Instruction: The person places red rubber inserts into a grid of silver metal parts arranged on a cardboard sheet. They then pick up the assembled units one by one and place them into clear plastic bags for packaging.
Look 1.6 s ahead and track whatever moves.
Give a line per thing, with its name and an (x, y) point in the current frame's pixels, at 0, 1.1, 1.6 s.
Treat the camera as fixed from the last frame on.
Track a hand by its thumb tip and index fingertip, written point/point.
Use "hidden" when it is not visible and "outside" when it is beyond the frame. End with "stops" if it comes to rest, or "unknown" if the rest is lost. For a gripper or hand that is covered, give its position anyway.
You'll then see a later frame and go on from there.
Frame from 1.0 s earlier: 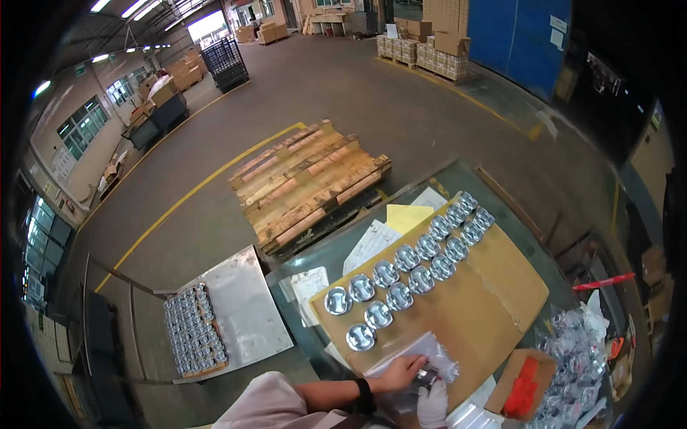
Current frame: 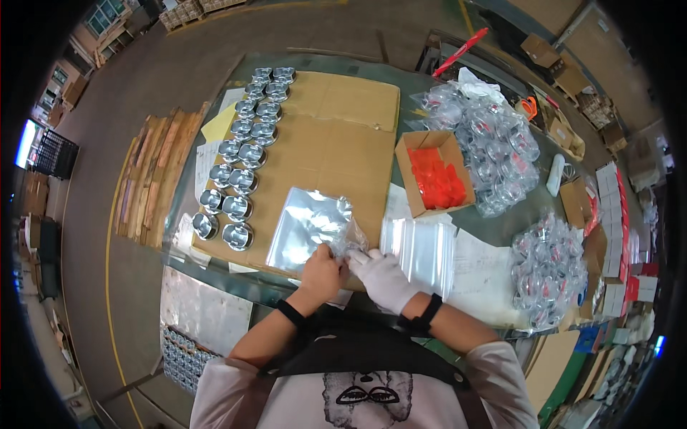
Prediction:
silver metal piston: (346, 258) (369, 237) hidden
clear plastic bag: (349, 245) (368, 232) hidden
left hand: (342, 269)/(339, 263) (384, 246)/(381, 235) (390, 270)/(388, 261)
right hand: (362, 271)/(355, 265) (429, 188)/(440, 172) (436, 189)/(430, 175)

